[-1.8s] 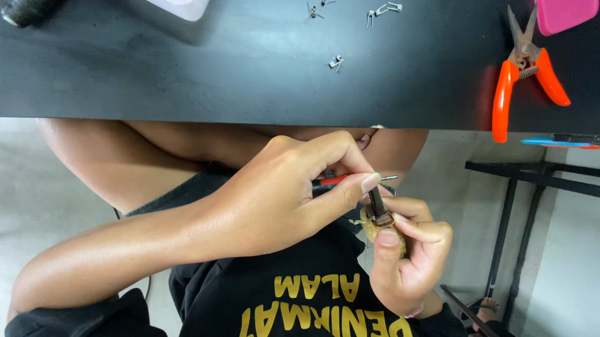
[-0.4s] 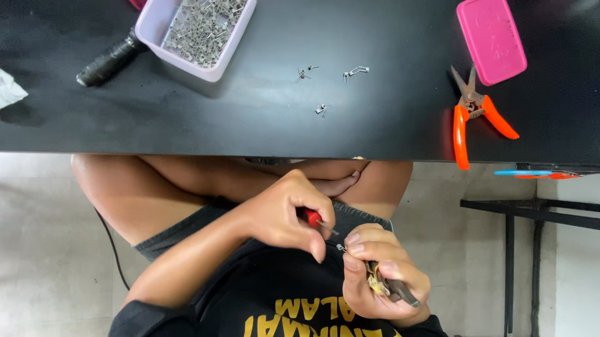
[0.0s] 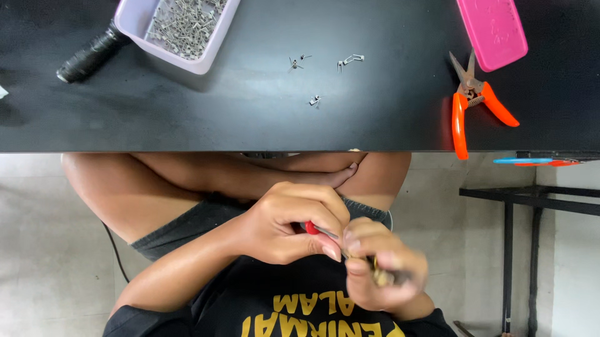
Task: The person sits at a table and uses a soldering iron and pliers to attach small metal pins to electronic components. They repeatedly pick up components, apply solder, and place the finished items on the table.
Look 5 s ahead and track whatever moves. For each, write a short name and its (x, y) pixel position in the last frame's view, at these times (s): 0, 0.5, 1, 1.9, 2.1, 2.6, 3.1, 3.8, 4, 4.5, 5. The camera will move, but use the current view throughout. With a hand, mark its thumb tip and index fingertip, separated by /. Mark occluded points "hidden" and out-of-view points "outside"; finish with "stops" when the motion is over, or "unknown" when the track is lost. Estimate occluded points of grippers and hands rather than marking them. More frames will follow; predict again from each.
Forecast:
red and black handled thin metal rod tool: (312, 227) (316, 230) (313, 218) (268, 160) (269, 175) (261, 178) (267, 181) (319, 210) (322, 213) (305, 194) (299, 178)
pliers with yellowish wrapped handles: (386, 276) (383, 273) (373, 251) (329, 227) (338, 239) (338, 239) (338, 239) (338, 239) (338, 239) (338, 239) (333, 231)
small wire coil with two legs: (317, 98) (317, 98) (317, 98) (317, 98) (317, 98) (317, 98) (324, 103) (361, 200) (365, 205) (344, 196) (339, 172)
left hand: (341, 251)/(342, 243) (336, 255)/(349, 257) (333, 241)/(342, 236) (293, 150)/(300, 137) (289, 168)/(300, 154) (285, 174)/(292, 158) (293, 176)/(300, 163) (333, 212)/(337, 203) (338, 216)/(343, 209) (339, 194)/(336, 187) (330, 169)/(335, 168)
right hand: (353, 265)/(382, 260) (352, 267)/(368, 259) (341, 246)/(352, 239) (320, 237)/(324, 210) (357, 184)/(351, 177) (350, 101)/(343, 74) (332, 98)/(327, 104) (356, 204)/(372, 201) (361, 211)/(381, 213) (347, 209)/(366, 193) (328, 243)/(328, 214)

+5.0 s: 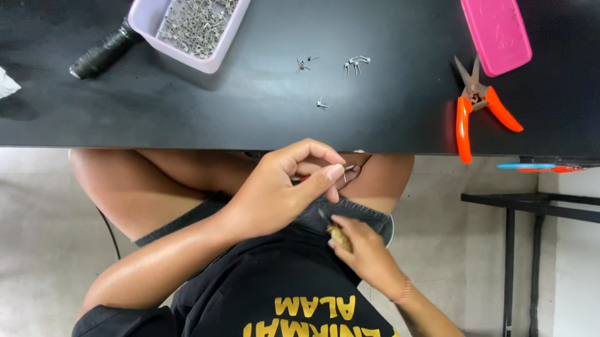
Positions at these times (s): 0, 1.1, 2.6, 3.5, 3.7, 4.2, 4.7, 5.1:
red and black handled thin metal rod tool: (305, 179) (305, 181) (301, 195) (340, 174) (339, 165) (340, 166) (337, 181) (313, 188)
pliers with yellowish wrapped handles: (336, 233) (364, 215) (352, 228) (361, 217) (361, 218) (360, 219) (362, 221) (368, 221)
small wire coil with two legs: (344, 173) (339, 170) (339, 183) (336, 178) (335, 168) (334, 172) (336, 186) (339, 181)
left hand: (336, 171)/(340, 169) (332, 172)/(334, 173) (327, 184)/(338, 186) (323, 179)/(339, 172) (326, 170)/(331, 159) (326, 172)/(327, 162) (313, 178)/(336, 187) (335, 190)/(336, 175)
right hand: (331, 245)/(331, 217) (359, 219)/(372, 211) (371, 220)/(370, 215) (356, 223)/(372, 219) (357, 222)/(371, 222) (355, 226)/(372, 224) (358, 228)/(373, 224) (365, 227)/(381, 225)

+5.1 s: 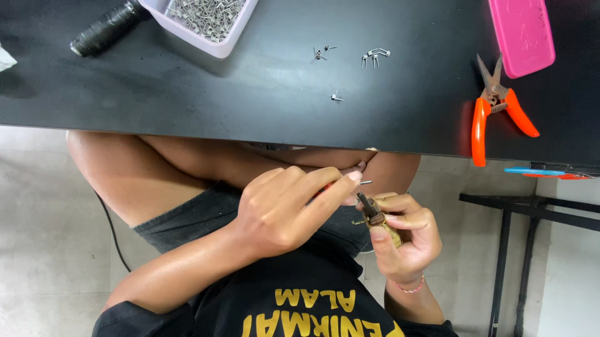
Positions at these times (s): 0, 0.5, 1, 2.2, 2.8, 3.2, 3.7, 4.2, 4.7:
red and black handled thin metal rod tool: (328, 186) (354, 174) (363, 168) (369, 177) (328, 182) (324, 185) (326, 199) (370, 237) (357, 233)
pliers with yellowish wrapped handles: (379, 221) (378, 213) (378, 216) (381, 219) (384, 228) (383, 228) (382, 240) (393, 244) (385, 251)
small wire coil with two legs: (352, 179) (356, 173) (357, 172) (363, 179) (365, 184) (362, 186) (361, 203) (365, 240) (357, 230)
left hand: (352, 189)/(353, 174) (342, 176)/(349, 160) (344, 173)/(354, 170) (351, 184)/(360, 173) (359, 183)/(356, 182) (355, 185)/(353, 185) (354, 202)/(353, 196) (356, 229)/(356, 229) (348, 220)/(350, 225)
right hand: (376, 227)/(392, 226) (373, 217)/(387, 215) (371, 222)/(388, 219) (379, 222)/(394, 223) (383, 234)/(397, 231) (382, 234)/(396, 232) (390, 246)/(394, 239) (395, 255)/(400, 237) (380, 259)/(392, 251)

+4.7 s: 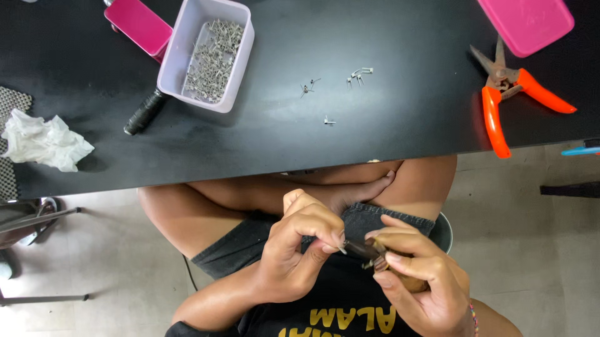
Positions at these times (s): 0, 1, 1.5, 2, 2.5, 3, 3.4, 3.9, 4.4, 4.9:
red and black handled thin metal rod tool: (341, 250) (348, 242) (305, 242) (303, 224) (309, 219) (308, 220) (317, 224) (296, 242) (320, 271) (313, 247)
pliers with yellowish wrapped handles: (386, 264) (383, 238) (374, 251) (362, 246) (358, 243) (360, 242) (364, 242) (371, 243) (378, 326) (374, 326)
small wire coil with two legs: (341, 247) (340, 255) (339, 258) (352, 226) (351, 220) (355, 216) (351, 240) (346, 273) (339, 312) (347, 283)
left hand: (332, 238)/(334, 243) (335, 239)/(342, 208) (343, 249)/(338, 256) (337, 222)/(338, 226) (336, 215)/(341, 216) (337, 212)/(338, 218) (345, 217)/(345, 222) (322, 254)/(344, 220) (332, 306)/(344, 283) (321, 298)/(340, 269)
right hand: (383, 273)/(393, 263) (397, 250)/(404, 239) (396, 262)/(401, 251) (387, 260)/(395, 252) (380, 259)/(394, 250) (381, 259)/(398, 250) (384, 261)/(401, 248) (401, 256)/(407, 246) (351, 326)/(381, 318) (362, 293)/(384, 314)

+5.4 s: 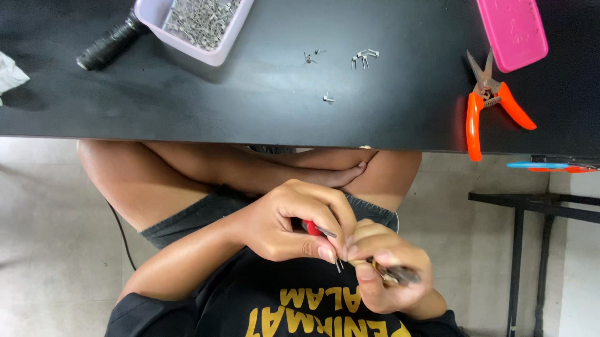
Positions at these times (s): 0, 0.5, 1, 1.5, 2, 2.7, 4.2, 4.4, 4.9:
red and black handled thin metal rod tool: (312, 227) (321, 231) (320, 227) (309, 219) (315, 176) (348, 131) (341, 70) (315, 76) (278, 165)
pliers with yellowish wrapped handles: (386, 272) (386, 277) (385, 260) (356, 218) (363, 220) stops
orange-handled snips: (488, 95) (488, 95) (488, 95) (488, 95) (491, 91) (384, 156) (491, 82) (483, 78) (483, 83)
small wire coil with two legs: (339, 265) (342, 253) (344, 243) (347, 233) (358, 179) (390, 123) hidden (353, 73) (353, 73)
left hand: (335, 255)/(340, 253) (340, 255)/(354, 258) (334, 251)/(353, 245) (347, 234)/(348, 228) (352, 176)/(352, 176) (373, 113)/(381, 122) (356, 72)/(354, 56) (348, 66)/(347, 38) (306, 157)/(316, 139)
right hand: (365, 268)/(379, 258) (351, 266)/(368, 264) (355, 259)/(364, 250) (346, 220)/(353, 194) (460, 106)/(510, 74) (388, 185)/(399, 145) (466, 86)/(505, 47) (462, 87)/(496, 50) (365, 95)/(354, 91)

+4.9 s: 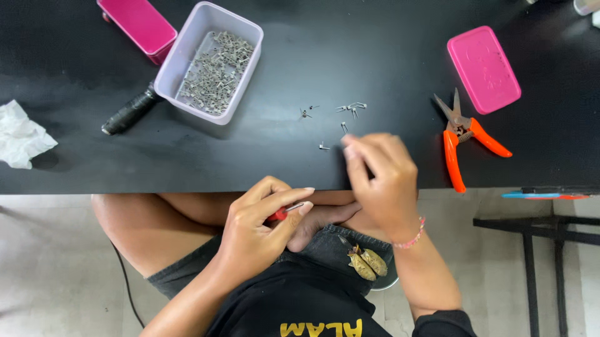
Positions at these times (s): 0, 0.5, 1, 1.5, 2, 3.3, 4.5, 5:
red and black handled thin metal rod tool: (278, 214) (282, 217) (309, 247) (304, 245) (324, 244) (350, 211) (336, 202) (340, 214)
pliers with yellowish wrapped handles: (364, 260) (364, 260) (364, 260) (364, 260) (364, 260) (379, 261) (362, 252) (365, 256)
small wire coil with two legs: (322, 146) (329, 174) (335, 202) (342, 233) (359, 243) (349, 213) (336, 204) (341, 217)
left hand: (305, 205)/(312, 189) (308, 205)/(315, 195) (339, 229)/(341, 233) (333, 225)/(337, 232) (331, 250)/(335, 240) (342, 213)/(347, 219) (321, 205)/(326, 194) (329, 224)/(339, 219)
right hand: (354, 147)/(345, 143) (323, 170)/(330, 170) (354, 229)/(353, 223) (346, 231)/(342, 222) (365, 247)/(360, 240) (386, 264)/(383, 250) (360, 254)/(371, 248) (368, 258)/(374, 248)

